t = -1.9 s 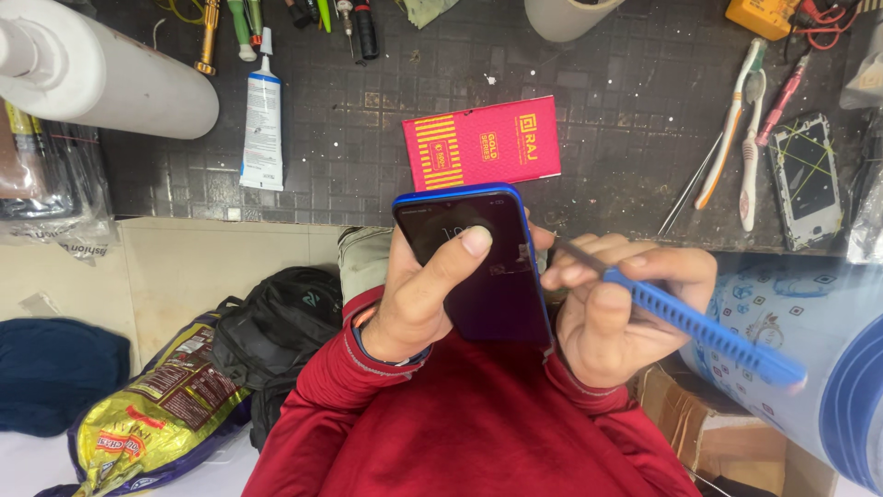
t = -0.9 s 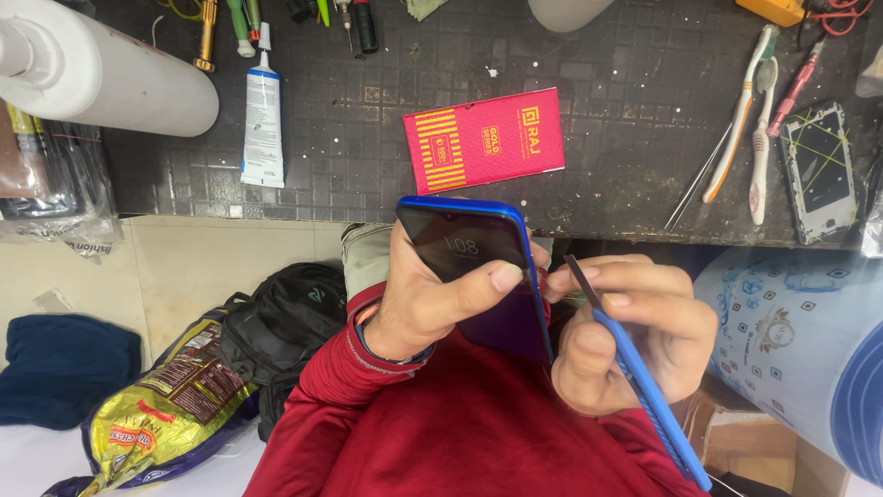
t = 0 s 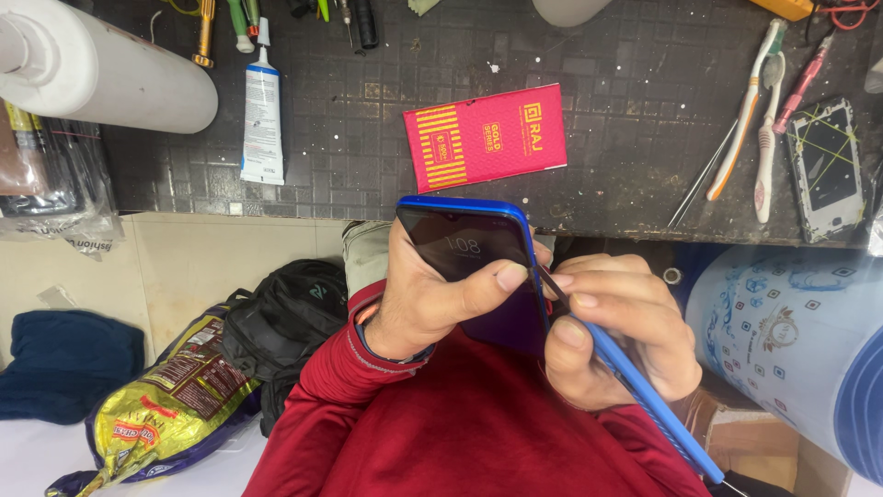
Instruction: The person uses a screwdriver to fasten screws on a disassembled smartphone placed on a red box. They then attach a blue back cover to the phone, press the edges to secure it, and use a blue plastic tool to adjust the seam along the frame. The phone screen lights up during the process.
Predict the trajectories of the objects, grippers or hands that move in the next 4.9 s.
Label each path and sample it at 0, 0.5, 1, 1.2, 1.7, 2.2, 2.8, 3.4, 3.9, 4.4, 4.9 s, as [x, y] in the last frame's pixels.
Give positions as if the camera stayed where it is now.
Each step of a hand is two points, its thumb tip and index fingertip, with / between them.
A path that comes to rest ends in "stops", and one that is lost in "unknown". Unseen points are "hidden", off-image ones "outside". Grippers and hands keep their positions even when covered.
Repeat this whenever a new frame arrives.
blue smartphone: [479, 271] [478, 269] [477, 268] [477, 269] [479, 271] [475, 266] [472, 265] [474, 263] [479, 260] [475, 237] [489, 232]
blue utility knife: [629, 376] [626, 374] [631, 364] [631, 363] [637, 370] [638, 376] [638, 379] [642, 374] [641, 360] [633, 324] [605, 306]
left hand: [514, 269]/[520, 228] [512, 267]/[518, 227] [513, 262]/[514, 235] [515, 265]/[518, 231] [517, 267]/[516, 229] [510, 262]/[513, 231] [507, 261]/[509, 224] [508, 257]/[511, 223] [487, 230]/[519, 192] [469, 230]/[491, 168] [490, 236]/[510, 187]
right hand: [562, 323]/[595, 292] [560, 316]/[588, 291] [560, 306]/[582, 285] [563, 307]/[588, 287] [568, 313]/[592, 291] [565, 312]/[587, 297] [563, 310]/[587, 302] [569, 313]/[591, 300] [582, 312]/[606, 285] [565, 225]/[592, 199] [517, 239]/[532, 209]

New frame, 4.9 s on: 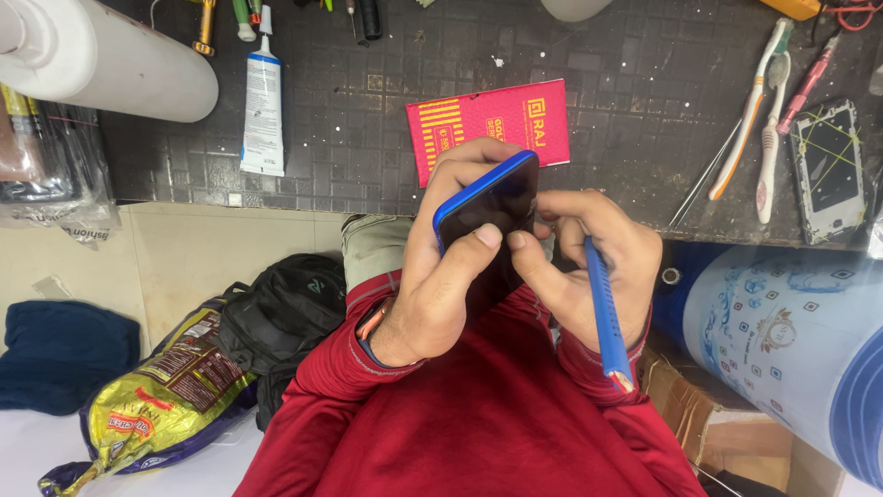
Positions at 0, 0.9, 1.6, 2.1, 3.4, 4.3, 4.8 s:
blue utility knife: [604, 304] [597, 303] [600, 285] [599, 326] [556, 315] [613, 319] [570, 301]
left hand: [491, 231]/[512, 183] [485, 232]/[502, 192] [487, 227]/[498, 194] [488, 235]/[493, 189] [487, 275]/[498, 194] [476, 271]/[494, 194] [477, 264]/[499, 197]
right hand: [517, 235]/[533, 205] [516, 232]/[532, 203] [514, 219]/[529, 200] [539, 217]/[552, 195] [539, 211]/[556, 207] [529, 240]/[562, 190] [539, 201]/[549, 204]

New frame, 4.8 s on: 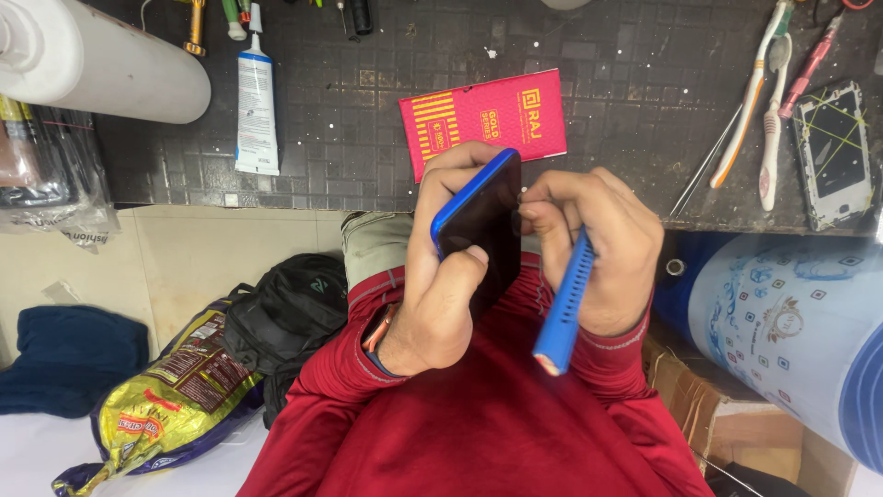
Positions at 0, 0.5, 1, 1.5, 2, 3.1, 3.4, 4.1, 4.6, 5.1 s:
blue smartphone: [481, 224] [477, 249] [473, 256] [477, 250] [480, 251] [468, 248] [466, 249] [473, 272] stops
blue utility knife: [570, 294] [724, 222] [708, 94] [648, 278] [654, 235] [568, 334] [529, 356] [701, 319] [651, 325] [622, 345]
left hand: [475, 258]/[496, 190] [441, 251]/[497, 172] [424, 242]/[505, 179] [441, 255]/[494, 164] [447, 257]/[502, 169] [434, 249]/[482, 165] [436, 251]/[484, 166] [444, 238]/[495, 201] [489, 255]/[501, 209] [485, 260]/[496, 229]
right hand: [537, 193]/[546, 196] [679, 116]/[678, 107] [666, 111]/[692, 91] [526, 223]/[542, 206] [542, 199]/[542, 211] [523, 220]/[536, 196] [513, 224]/[527, 210] [672, 306]/[648, 239] [590, 290]/[617, 261] [563, 318]/[580, 281]

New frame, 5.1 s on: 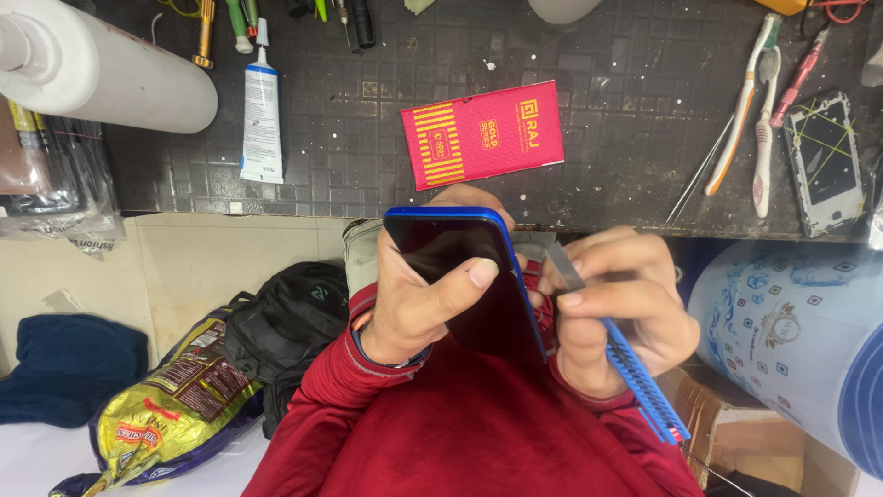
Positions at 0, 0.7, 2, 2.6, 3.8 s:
blue utility knife: [621, 348] [615, 361] [609, 364] [615, 359] [608, 386]
left hand: [485, 266]/[495, 236] [494, 269]/[497, 221] [495, 274]/[497, 225] [497, 276]/[495, 227] [518, 269]/[506, 240]
right hand: [562, 322]/[578, 286] [556, 317]/[579, 293] [542, 310]/[569, 292] [555, 312]/[576, 293] [533, 258]/[546, 236]

